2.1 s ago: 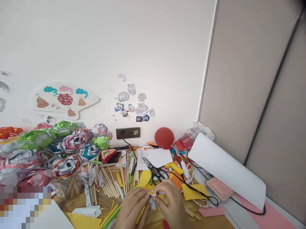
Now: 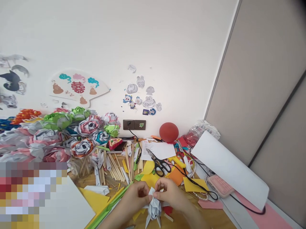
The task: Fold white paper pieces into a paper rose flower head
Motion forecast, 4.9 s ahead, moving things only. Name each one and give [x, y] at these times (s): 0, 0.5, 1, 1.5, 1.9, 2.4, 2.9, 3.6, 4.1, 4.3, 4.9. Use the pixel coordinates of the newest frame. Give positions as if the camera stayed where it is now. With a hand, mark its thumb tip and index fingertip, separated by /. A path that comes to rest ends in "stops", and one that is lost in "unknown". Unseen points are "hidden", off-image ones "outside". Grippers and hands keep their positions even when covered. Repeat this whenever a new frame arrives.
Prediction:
white folded paper rose head: [154, 207] [154, 207] [152, 204] [149, 203] [147, 201] [148, 189] [152, 190] [152, 190] [150, 191] [154, 190] [153, 185]
left hand: [152, 196]/[147, 198] [151, 197]/[150, 197] [152, 188]/[152, 188] [152, 185]/[147, 192] [149, 180]/[143, 188] [146, 179]/[144, 184] [151, 186]/[154, 182] [153, 188]/[153, 183] [148, 180]/[149, 179] [151, 184]/[152, 182] [149, 184]/[150, 180]
right hand: [154, 195]/[156, 192] [157, 196]/[154, 192] [155, 192]/[152, 195] [156, 195]/[148, 196] [156, 200]/[142, 196] [160, 180]/[157, 174] [156, 184]/[153, 183] [155, 186]/[151, 186] [158, 183]/[156, 178] [157, 183]/[155, 181] [159, 181]/[158, 174]

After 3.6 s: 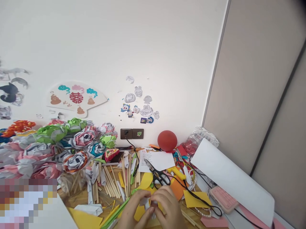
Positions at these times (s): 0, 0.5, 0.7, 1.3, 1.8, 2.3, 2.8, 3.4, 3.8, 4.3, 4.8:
white folded paper rose head: [150, 207] [148, 209] [152, 207] [151, 202] [149, 199] [153, 206] [152, 209] [153, 212] [153, 225] [152, 227] [150, 225]
left hand: [151, 205]/[152, 199] [146, 195]/[147, 195] [149, 200]/[150, 197] [147, 201]/[148, 196] [144, 197]/[145, 192] [151, 204]/[152, 200] [150, 203]/[150, 204] [151, 204]/[150, 207] [152, 208]/[148, 216] [152, 212]/[145, 215] [147, 211]/[146, 216]
right hand: [154, 202]/[149, 203] [156, 198]/[155, 193] [155, 199]/[154, 196] [158, 196]/[156, 188] [156, 198]/[153, 193] [155, 198]/[151, 196] [154, 201]/[150, 201] [153, 203]/[150, 203] [153, 205]/[153, 204] [151, 210]/[152, 208] [153, 210]/[153, 209]

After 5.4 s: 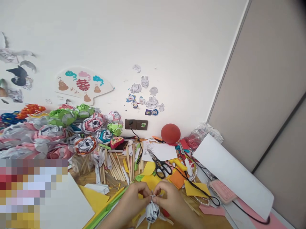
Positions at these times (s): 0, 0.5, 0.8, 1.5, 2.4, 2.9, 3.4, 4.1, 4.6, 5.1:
white folded paper rose head: [153, 211] [151, 210] [150, 208] [148, 208] [147, 198] [153, 206] [152, 201] [154, 189] [149, 195] [152, 195]
left hand: [151, 197]/[150, 199] [154, 194]/[147, 198] [151, 195]/[145, 196] [152, 193]/[145, 195] [149, 184]/[141, 190] [150, 180]/[148, 192] [152, 191]/[148, 192] [151, 183]/[150, 182] [151, 182]/[150, 186] [152, 188]/[153, 186]
right hand: [155, 198]/[154, 197] [153, 196]/[154, 202] [154, 196]/[152, 206] [150, 201]/[147, 203] [158, 188]/[152, 191] [152, 190]/[152, 189] [153, 187]/[155, 186] [157, 180]/[155, 178] [155, 183]/[154, 178] [156, 186]/[152, 185]

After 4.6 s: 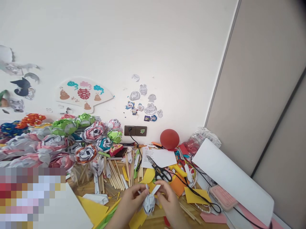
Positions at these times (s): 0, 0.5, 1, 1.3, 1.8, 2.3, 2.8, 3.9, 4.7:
white folded paper rose head: [149, 203] [153, 203] [153, 205] [153, 205] [155, 220] [155, 219] [156, 222] [153, 196] [149, 196]
left hand: [151, 189]/[150, 194] [152, 195]/[153, 194] [152, 196]/[153, 196] [152, 195]/[151, 200] [158, 204]/[150, 206] [153, 207]/[151, 208] [149, 208]/[152, 213] [154, 201]/[157, 182] [156, 199]/[156, 184]
right hand: [155, 190]/[154, 185] [156, 194]/[152, 192] [157, 193]/[155, 194] [158, 194]/[157, 196] [156, 203]/[156, 202] [158, 207]/[155, 205] [158, 207]/[158, 211] [162, 188]/[157, 190] [157, 195]/[153, 195]

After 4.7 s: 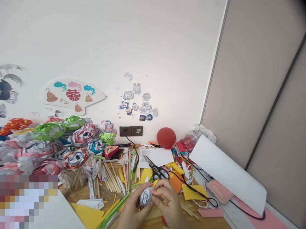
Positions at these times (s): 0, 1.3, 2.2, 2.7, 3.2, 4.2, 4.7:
white folded paper rose head: [145, 197] [152, 199] [151, 216] [147, 221] [147, 223] [147, 202] [149, 205]
left hand: [153, 200]/[153, 185] [149, 196]/[152, 189] [153, 201]/[147, 207] [150, 204]/[148, 208] [143, 208]/[146, 212] [150, 204]/[150, 191] [149, 203]/[152, 194]
right hand: [153, 196]/[149, 196] [157, 191]/[153, 188] [154, 205]/[155, 201] [153, 208]/[153, 205] [153, 209]/[149, 206] [150, 192]/[152, 193] [155, 195]/[152, 198]

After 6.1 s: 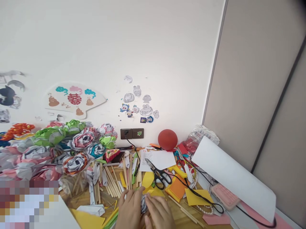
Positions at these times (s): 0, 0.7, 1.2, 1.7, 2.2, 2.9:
white folded paper rose head: [144, 204] [153, 213] [153, 212] [153, 218] [153, 224] [153, 224]
left hand: [142, 205]/[147, 190] [160, 221]/[156, 188] [152, 203]/[152, 200] [149, 201]/[148, 208] [150, 207]/[148, 213] [148, 209]/[150, 216]
right hand: [149, 214]/[145, 198] [156, 199]/[154, 196] [158, 201]/[154, 198] [156, 204]/[155, 200] [156, 210]/[154, 207] [156, 208]/[154, 208]

